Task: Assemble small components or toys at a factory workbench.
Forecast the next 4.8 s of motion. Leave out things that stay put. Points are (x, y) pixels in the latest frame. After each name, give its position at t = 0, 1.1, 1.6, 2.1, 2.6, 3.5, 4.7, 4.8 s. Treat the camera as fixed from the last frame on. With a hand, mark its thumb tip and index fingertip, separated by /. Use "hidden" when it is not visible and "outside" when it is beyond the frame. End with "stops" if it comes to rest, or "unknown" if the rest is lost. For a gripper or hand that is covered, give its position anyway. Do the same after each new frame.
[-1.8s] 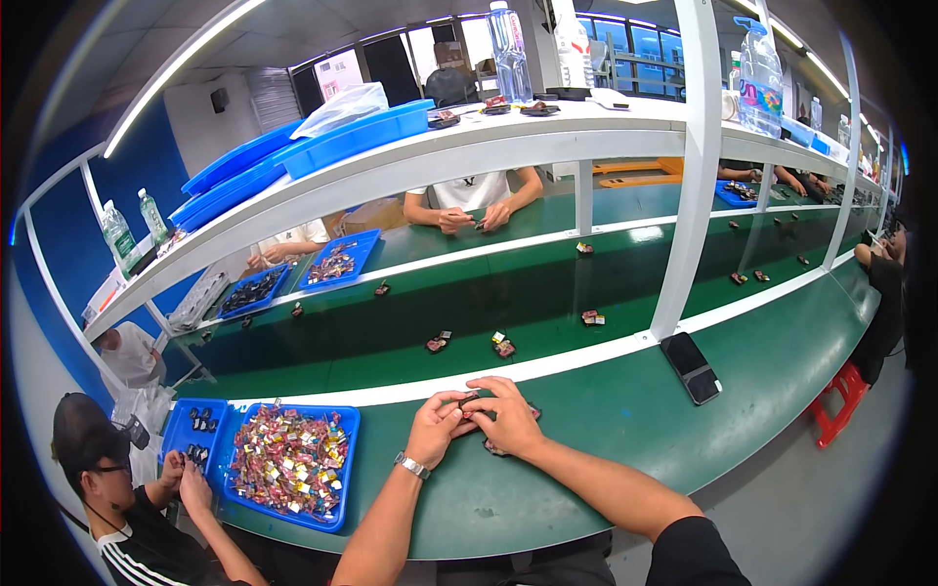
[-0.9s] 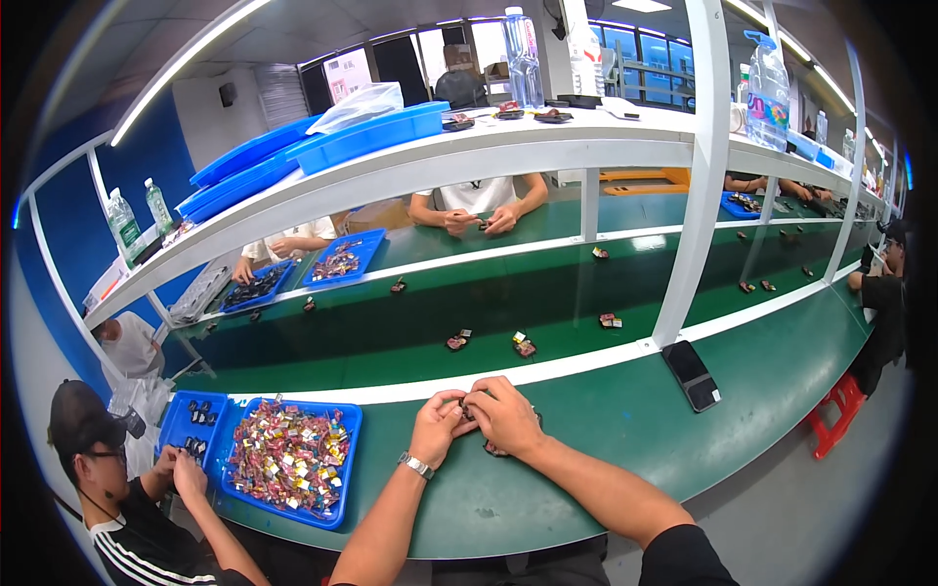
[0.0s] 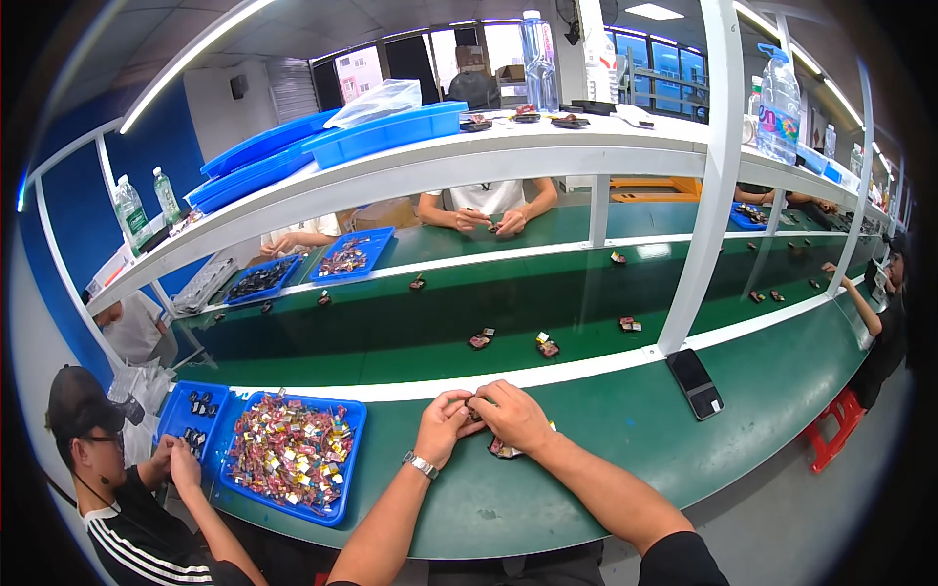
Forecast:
small black casing with circuit board and battery: (473, 410) (476, 413) (477, 411) (488, 403) (496, 401) (489, 406) (482, 395) (508, 357)
right hand: (483, 414)/(479, 404) (479, 414)/(476, 405) (479, 410)/(479, 404) (481, 416)/(476, 405) (476, 413)/(474, 403) (479, 408)/(480, 402) (474, 406)/(476, 390) (492, 366)/(494, 352)

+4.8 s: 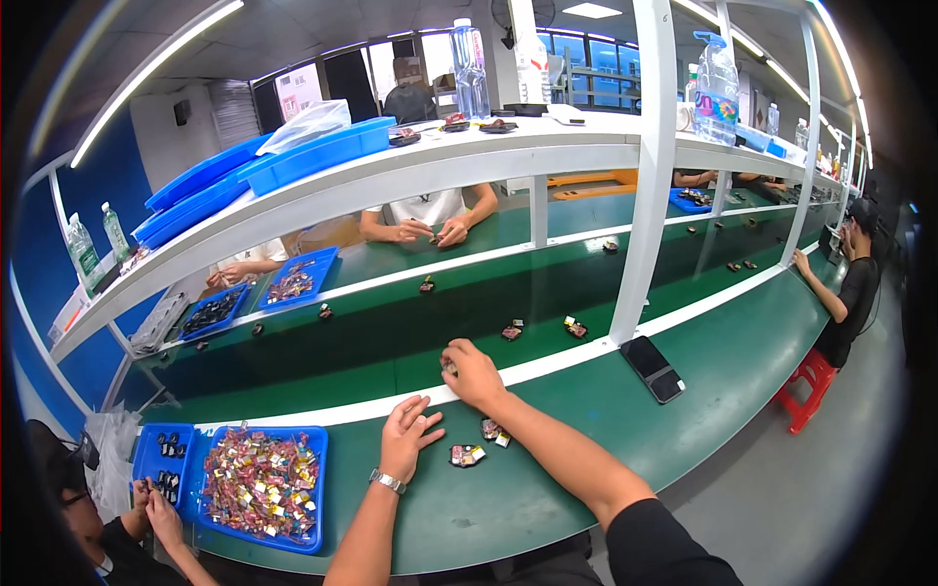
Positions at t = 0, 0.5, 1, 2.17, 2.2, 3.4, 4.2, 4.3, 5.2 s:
small black casing with circuit board and battery: (450, 366) (463, 357) (463, 357) (463, 357) (463, 357) (401, 421) (417, 413) stops
small black casing with circuit board and battery: (576, 328) (579, 322) (497, 403) (503, 418) stops
left hand: (422, 416)/(419, 399) (426, 420)/(429, 406) (426, 422)/(432, 413) (432, 425)/(436, 413) (432, 424)/(437, 413) (415, 415)/(416, 404) (427, 427)/(429, 409) stops
right hand: (444, 376)/(444, 362) (573, 332)/(585, 319) (511, 406)/(511, 379) (494, 378)/(491, 372) (498, 369)/(496, 359) (428, 433)/(417, 405) (432, 422)/(429, 414) (433, 421)/(430, 413) (438, 423)/(438, 417)

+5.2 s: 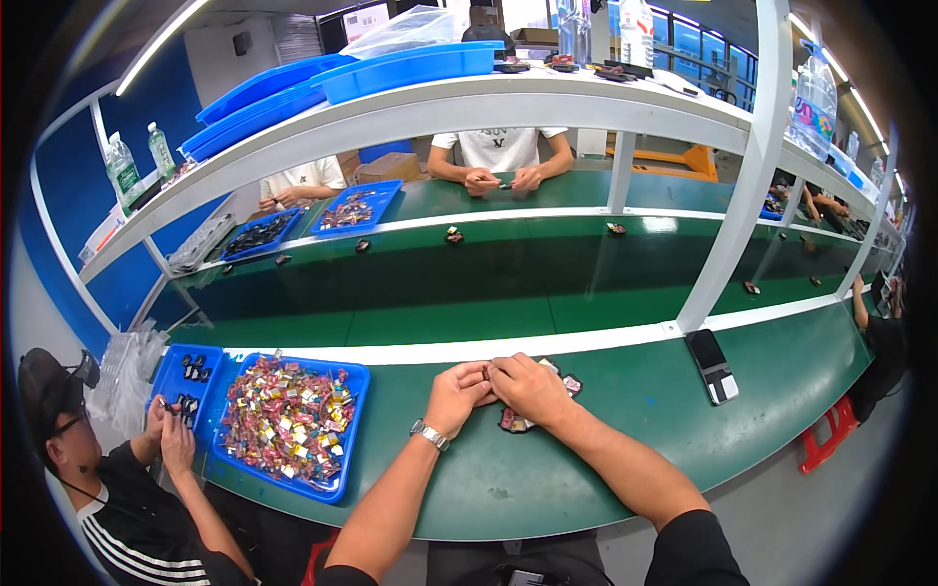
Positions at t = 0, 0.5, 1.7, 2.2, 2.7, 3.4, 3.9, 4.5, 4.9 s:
small black casing with circuit board and battery: (488, 374) (496, 373) (490, 358) (572, 291) (691, 290) stops
small black casing with circuit board and battery: (548, 368) (548, 368) (548, 368) (548, 368) (538, 369) (506, 383) (485, 377) (492, 378) (496, 378)
right hand: (496, 381)/(498, 375) (496, 381)/(497, 374) (494, 368)/(492, 349) (564, 316)/(567, 294) (541, 361)/(542, 355) (515, 377)/(512, 369) (512, 385)/(498, 367) (504, 398)/(497, 385) (504, 391)/(503, 383)

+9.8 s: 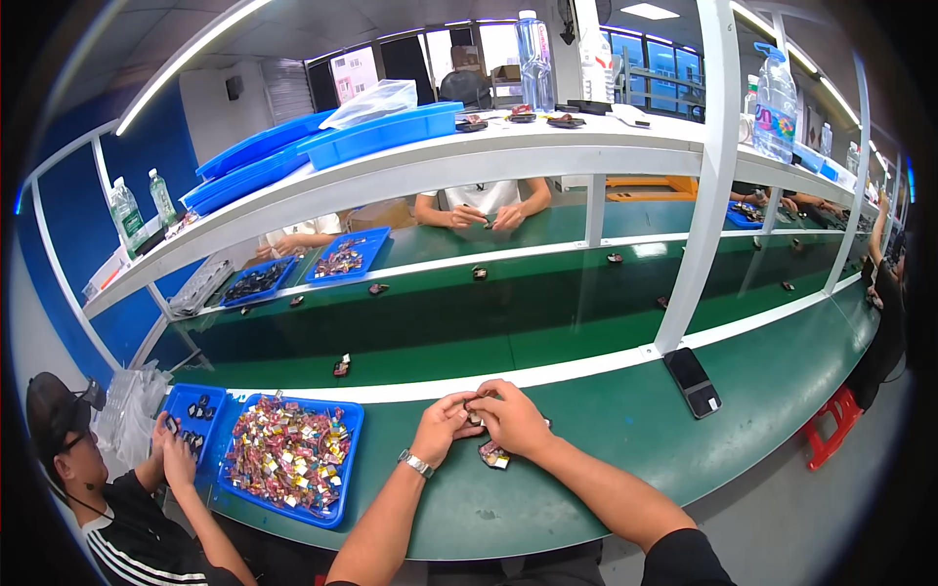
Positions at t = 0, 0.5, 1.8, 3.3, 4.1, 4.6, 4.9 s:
small black casing with circuit board and battery: (545, 423) hidden (500, 418) (490, 417) (487, 414) stops
small black casing with circuit board and battery: (473, 413) (478, 409) (588, 316) stops
left hand: (466, 410)/(475, 396) (477, 416)/(482, 403) (483, 416)/(489, 403) (484, 421)/(489, 403) (479, 417)/(485, 403) stops
right hand: (482, 413)/(482, 409) (484, 416)/(487, 399) (503, 413)/(505, 406) (499, 426)/(496, 420) (492, 423)/(488, 416) stops

